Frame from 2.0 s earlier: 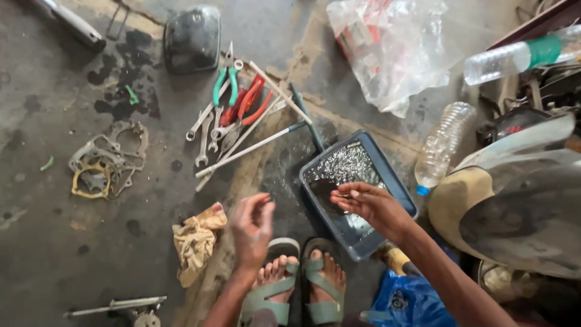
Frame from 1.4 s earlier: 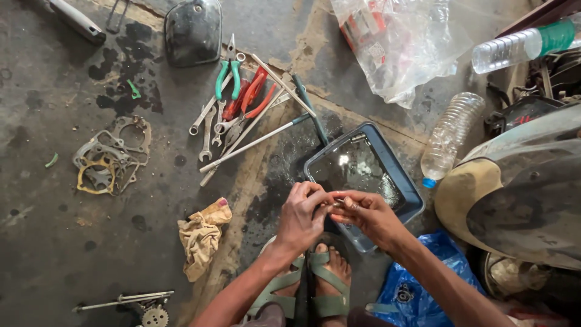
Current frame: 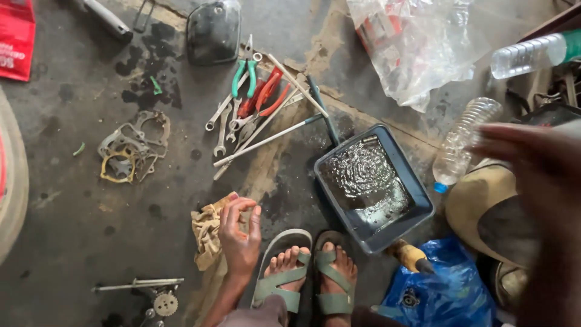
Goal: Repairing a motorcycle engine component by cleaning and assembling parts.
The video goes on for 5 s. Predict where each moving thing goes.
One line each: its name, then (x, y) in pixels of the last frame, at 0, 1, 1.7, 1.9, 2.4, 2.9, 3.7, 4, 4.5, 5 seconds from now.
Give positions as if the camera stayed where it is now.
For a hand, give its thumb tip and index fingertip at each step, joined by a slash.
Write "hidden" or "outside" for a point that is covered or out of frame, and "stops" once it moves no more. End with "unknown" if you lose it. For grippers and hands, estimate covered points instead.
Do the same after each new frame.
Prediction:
small metal engine part: hidden (293, 194) (278, 209) (221, 175) (175, 108) (174, 94) (175, 102) stops
left hand: (258, 208)/(253, 204) (279, 218)/(271, 201) (260, 230)/(260, 226) (203, 209)/(200, 209) (156, 109)/(155, 108) (162, 95)/(159, 95) (143, 125)/(121, 115) (150, 120)/(136, 115) (209, 144)/(204, 140) (283, 219)/(272, 204)
right hand: (489, 157)/(478, 144) (299, 204)/(286, 198) (275, 219)/(270, 212) (303, 209)/(300, 199) (312, 222)/(307, 214) (309, 230)/(302, 227) (311, 234)/(304, 230) (321, 230)/(313, 226) (329, 216)/(321, 211) (373, 178)/(375, 174)

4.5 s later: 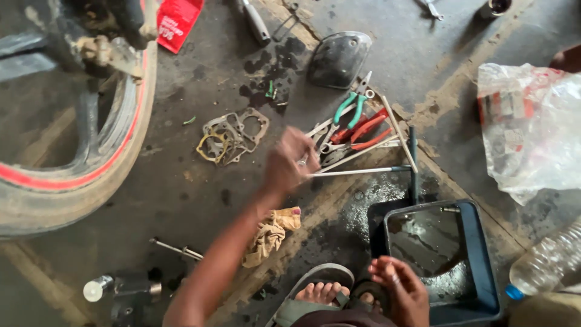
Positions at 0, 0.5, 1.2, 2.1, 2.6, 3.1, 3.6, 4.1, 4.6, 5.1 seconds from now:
small dark metal rocker arm: hidden hidden (444, 258) (434, 252) (444, 258) (453, 264) (456, 281) (446, 276) (440, 270) (442, 277)
left hand: (314, 155)/(312, 151) (347, 247)/(344, 229) (297, 231)/(293, 223) (295, 229)/(291, 223) stops
right hand: (387, 268)/(379, 259) (444, 252)/(447, 250) (445, 260)/(442, 247) (440, 247)/(432, 244) (452, 260)/(445, 251) (457, 267)/(444, 248) (461, 276)/(454, 273) (448, 275)/(439, 264) (452, 270)/(433, 257) (441, 272)/(438, 286)

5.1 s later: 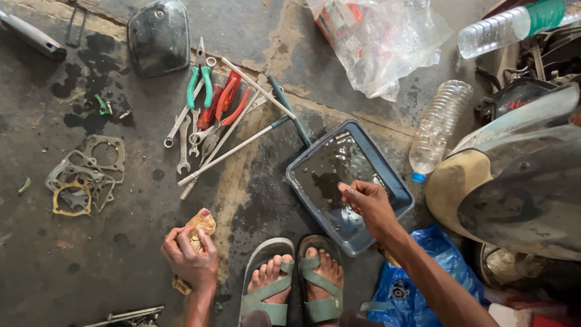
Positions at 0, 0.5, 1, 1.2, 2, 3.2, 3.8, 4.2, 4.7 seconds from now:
small dark metal rocker arm: (346, 192) (340, 197) (345, 198) (344, 195) (358, 191) (350, 178) (351, 180) (353, 182) (357, 194)
right hand: (343, 188)/(346, 200) (342, 204)/(331, 187) (342, 204)/(348, 199) (348, 201)/(350, 194) (358, 189)/(351, 188) (351, 181)/(351, 173) (353, 183)/(345, 178) (356, 182)/(351, 181) (359, 175)/(353, 190)

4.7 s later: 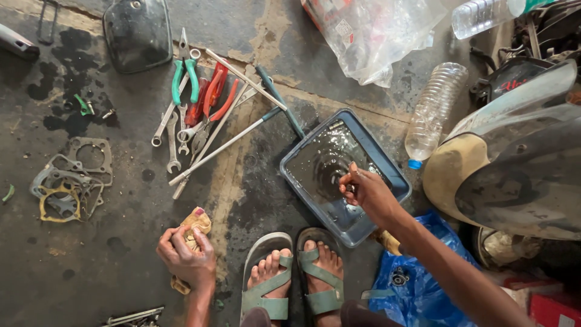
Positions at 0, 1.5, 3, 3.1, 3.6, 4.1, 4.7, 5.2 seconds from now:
small dark metal rocker arm: (350, 186) hidden (312, 206) (311, 206) (307, 208) (312, 216) (311, 226) (310, 220)
left hand: (193, 230)/(185, 229) (193, 229)/(185, 228) (310, 220)/(305, 202) (309, 216)/(305, 205) (301, 209)/(301, 203) (305, 224)/(311, 210) (304, 223)/(310, 219) (303, 221)/(306, 217)
right hand: (352, 166)/(346, 182) (452, 193)/(447, 167) (320, 201)/(315, 205) (318, 203)/(314, 206) (315, 213)/(307, 199) (313, 225)/(319, 217) (309, 238)/(320, 228) (317, 228)/(326, 212)

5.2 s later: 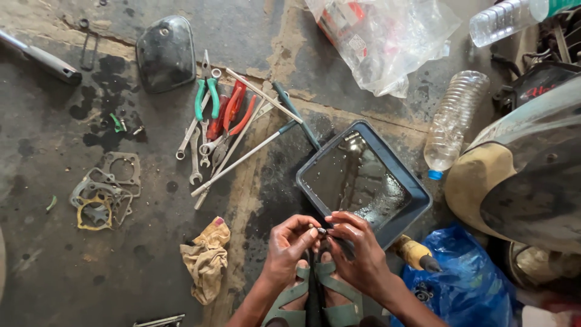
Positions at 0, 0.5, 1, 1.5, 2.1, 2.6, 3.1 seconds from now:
left hand: (316, 231)/(320, 228) (320, 239)/(323, 233) (323, 236)/(323, 232) (325, 237)/(326, 230) (315, 229)/(314, 242) (250, 222)/(256, 218) (200, 240)/(197, 244)
right hand: (329, 239)/(337, 223) (325, 248)/(326, 222) (333, 237)/(331, 234) (330, 228)/(330, 233) (322, 242)/(319, 226) (339, 241)/(335, 231) (372, 116)/(362, 111)

